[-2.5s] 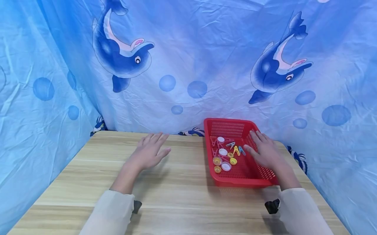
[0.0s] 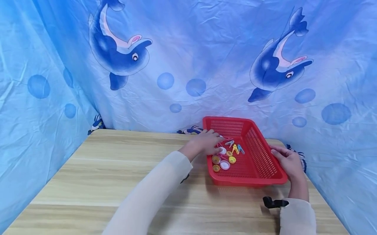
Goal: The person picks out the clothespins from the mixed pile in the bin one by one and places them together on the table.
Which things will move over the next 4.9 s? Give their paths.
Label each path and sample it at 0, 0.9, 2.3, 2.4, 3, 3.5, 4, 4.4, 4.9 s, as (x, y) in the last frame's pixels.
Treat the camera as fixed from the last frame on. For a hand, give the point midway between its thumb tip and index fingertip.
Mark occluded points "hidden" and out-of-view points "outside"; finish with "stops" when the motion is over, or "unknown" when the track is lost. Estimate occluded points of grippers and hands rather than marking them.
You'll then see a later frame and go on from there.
left hand: (220, 147) (225, 149) (230, 155) (230, 157) (230, 157) (221, 158) stops

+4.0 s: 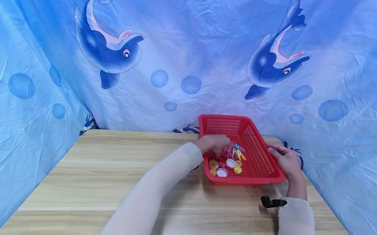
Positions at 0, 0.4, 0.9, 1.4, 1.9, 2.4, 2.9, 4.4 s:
pink clothespin: hidden hidden hidden hidden hidden hidden (226, 147) (220, 136)
left hand: (222, 156) (218, 157) (220, 157) (220, 159) (219, 158) (218, 159) (225, 156) (221, 139)

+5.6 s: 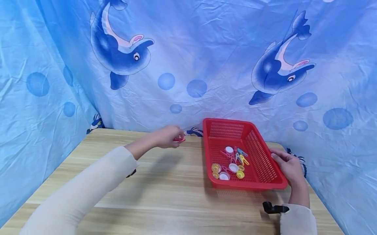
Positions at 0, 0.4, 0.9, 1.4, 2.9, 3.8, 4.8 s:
pink clothespin: (180, 140) (161, 142) (139, 139) (122, 139) (117, 143) stops
left hand: (176, 144) (157, 146) (137, 144) (120, 142) (113, 145) (141, 127) (194, 130)

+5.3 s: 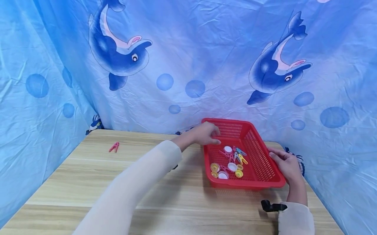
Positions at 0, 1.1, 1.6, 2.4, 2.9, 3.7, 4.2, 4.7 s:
pink clothespin: (224, 154) hidden hidden (226, 156) (227, 156) (229, 150) (228, 144) (216, 138)
left hand: (217, 140) (230, 154) (226, 159) (222, 161) (224, 162) (229, 155) (226, 151) (214, 143)

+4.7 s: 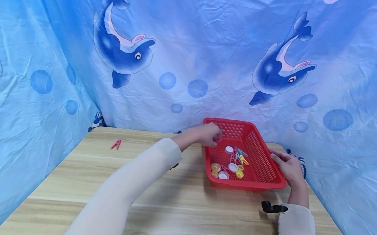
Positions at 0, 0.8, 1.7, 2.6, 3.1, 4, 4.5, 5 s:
pink clothespin: (218, 138) (186, 139) (149, 138) (129, 139) (131, 144) (129, 144) stops
left hand: (216, 144) (182, 143) (145, 143) (128, 142) (130, 148) (127, 146) (140, 136) (162, 131)

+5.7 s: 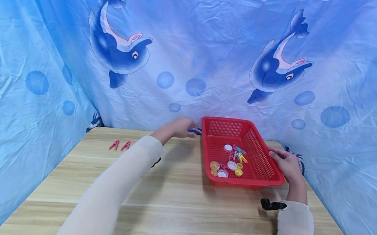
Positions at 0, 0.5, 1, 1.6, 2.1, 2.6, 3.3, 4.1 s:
left hand: (192, 135) (214, 139) (228, 149) (232, 155) (236, 163) (230, 164) (226, 159) (226, 161)

